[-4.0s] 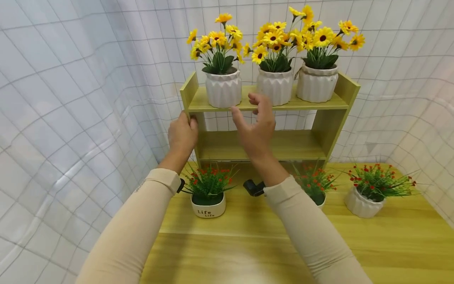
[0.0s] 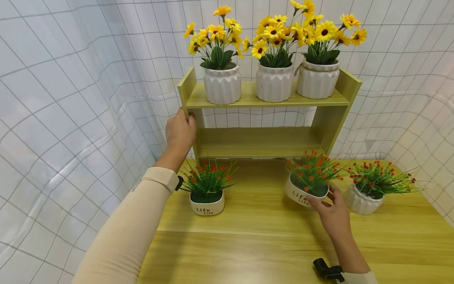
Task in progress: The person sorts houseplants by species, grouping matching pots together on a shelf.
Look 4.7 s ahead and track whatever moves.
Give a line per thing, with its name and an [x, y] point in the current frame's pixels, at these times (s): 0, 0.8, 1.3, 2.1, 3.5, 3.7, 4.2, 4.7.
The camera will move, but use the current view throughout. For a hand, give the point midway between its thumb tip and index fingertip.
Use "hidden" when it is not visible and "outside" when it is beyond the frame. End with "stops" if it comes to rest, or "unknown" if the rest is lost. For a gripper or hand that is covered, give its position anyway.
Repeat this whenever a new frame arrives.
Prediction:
red-flowered plant in oval "Life" pot: [309, 184] [307, 155] [305, 141] [301, 135] [300, 127] stops
right hand: [311, 187] [309, 160] [307, 143] [305, 136] [309, 132] [313, 136] [333, 152] [362, 180]

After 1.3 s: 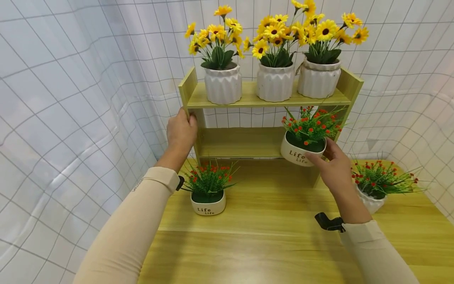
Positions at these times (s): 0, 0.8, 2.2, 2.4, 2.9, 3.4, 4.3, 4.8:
red-flowered plant in oval "Life" pot: [306, 141] [302, 135] [301, 127] stops
right hand: [308, 143] [306, 136] [310, 132] [314, 135] [334, 152] [364, 180] [376, 200] [369, 200]

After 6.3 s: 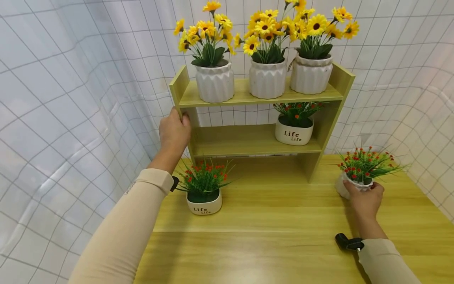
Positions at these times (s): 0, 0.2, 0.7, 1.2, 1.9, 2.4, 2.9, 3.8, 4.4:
red-flowered plant in ribbed white pot: [358, 178] [357, 178] [352, 176] [337, 171] [317, 166] [304, 155] [287, 141] [262, 134] [256, 132]
right hand: [353, 180] [353, 180] [346, 180] [333, 177] [316, 170] [302, 159] [284, 146] [260, 137] [253, 135]

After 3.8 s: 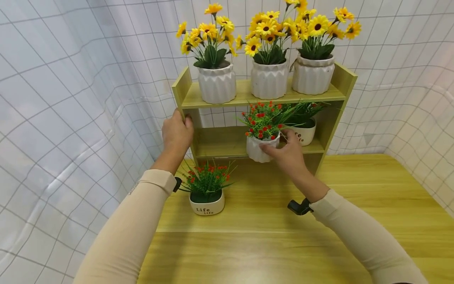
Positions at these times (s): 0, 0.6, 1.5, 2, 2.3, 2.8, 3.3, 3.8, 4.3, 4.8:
red-flowered plant in ribbed white pot: [264, 135] [258, 133] [256, 129] stops
right hand: [262, 137] [255, 136] [249, 131] [250, 128] [251, 126] [254, 129] [252, 149] [243, 173] [225, 188] [211, 198]

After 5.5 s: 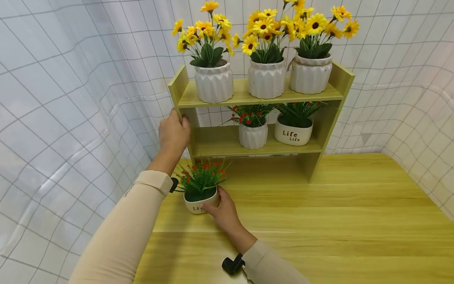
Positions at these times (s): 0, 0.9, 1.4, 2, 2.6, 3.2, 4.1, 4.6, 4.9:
red-flowered plant in oval "Life" pot: [201, 191] [204, 190] [213, 194] [216, 196] [215, 196] [223, 189] [220, 144] [213, 138] [212, 136]
right hand: [201, 193] [205, 190] [214, 193] [218, 194] [214, 197] [223, 191] [221, 147] [211, 141] [213, 138]

